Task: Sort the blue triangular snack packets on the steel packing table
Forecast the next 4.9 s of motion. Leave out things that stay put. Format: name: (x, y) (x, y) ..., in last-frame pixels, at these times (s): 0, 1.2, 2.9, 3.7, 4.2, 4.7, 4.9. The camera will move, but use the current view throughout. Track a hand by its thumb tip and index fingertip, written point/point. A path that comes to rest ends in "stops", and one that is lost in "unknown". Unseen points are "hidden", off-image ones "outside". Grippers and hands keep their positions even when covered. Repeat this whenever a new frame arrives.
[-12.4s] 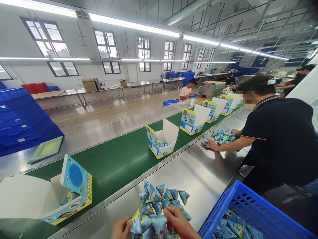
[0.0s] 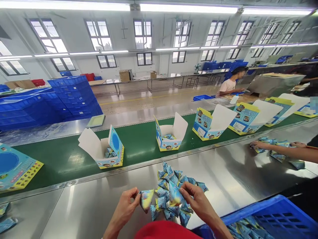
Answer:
blue triangular snack packet: (175, 194) (184, 210) outside (96, 221) (149, 154) hidden hidden
left hand: (143, 194)/(137, 205) (181, 204)/(177, 213) outside outside outside outside outside
right hand: (180, 189)/(184, 199) (187, 205)/(191, 208) outside (95, 220)/(101, 235) (151, 151)/(151, 162) (152, 147)/(152, 151) (134, 187)/(134, 194)

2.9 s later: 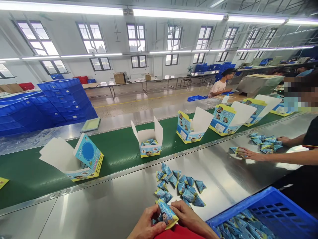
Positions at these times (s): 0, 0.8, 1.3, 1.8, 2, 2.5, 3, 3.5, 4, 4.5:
blue triangular snack packet: (167, 214) (188, 187) (207, 139) hidden hidden hidden hidden hidden hidden hidden
blue triangular snack packet: hidden hidden hidden hidden hidden (182, 185) (180, 181) (167, 166) (179, 173) (197, 184)
blue triangular snack packet: hidden hidden hidden hidden hidden hidden (197, 171) (251, 162) outside hidden
left hand: (165, 223)/(163, 220) (177, 210)/(170, 210) (184, 212)/(176, 211) (184, 209)/(181, 209) (186, 206)/(185, 207) (181, 180)/(179, 185) (180, 174)/(175, 184) (175, 171)/(174, 178) unknown
right hand: (165, 206)/(175, 217) (191, 184)/(193, 196) (209, 136)/(210, 144) (198, 136)/(199, 139) (190, 169)/(192, 173) unknown

